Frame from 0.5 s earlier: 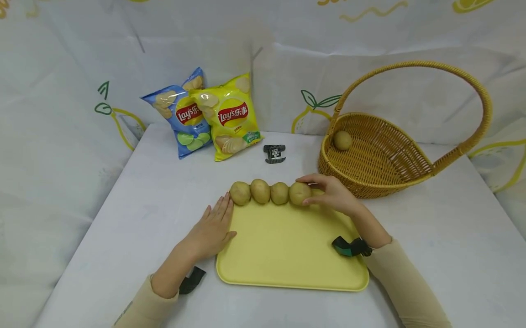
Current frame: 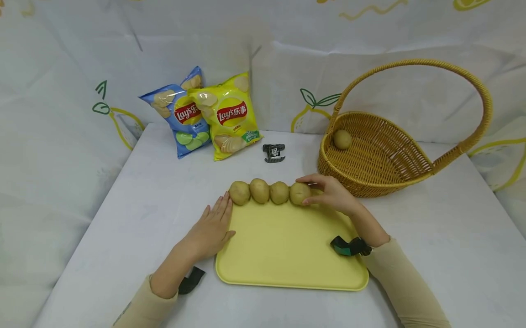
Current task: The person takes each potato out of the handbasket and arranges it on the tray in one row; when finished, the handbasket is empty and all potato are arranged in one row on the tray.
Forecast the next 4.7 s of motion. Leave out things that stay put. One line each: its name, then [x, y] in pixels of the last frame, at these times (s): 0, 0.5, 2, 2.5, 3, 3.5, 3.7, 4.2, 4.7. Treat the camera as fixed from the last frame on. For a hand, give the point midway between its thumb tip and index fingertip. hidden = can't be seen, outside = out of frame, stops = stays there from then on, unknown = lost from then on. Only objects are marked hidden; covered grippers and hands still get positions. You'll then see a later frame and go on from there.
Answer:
right hand: [305, 193] [305, 193] [324, 169] [345, 145] [356, 126] [360, 124] [360, 127] [351, 134] [348, 144]

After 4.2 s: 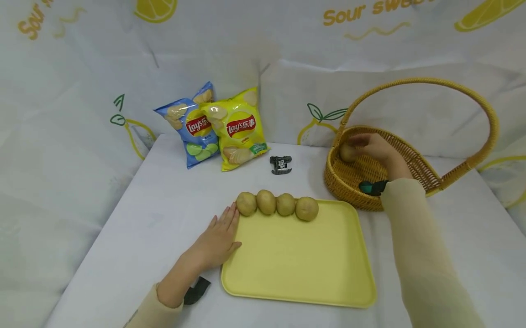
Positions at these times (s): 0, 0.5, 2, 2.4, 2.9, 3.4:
small yellow-brown potato: [348, 152] [346, 160] [350, 148] [351, 151] [347, 173] [338, 195]
right hand: [357, 146] [354, 156] [355, 147] [357, 150] [354, 171] [344, 194]

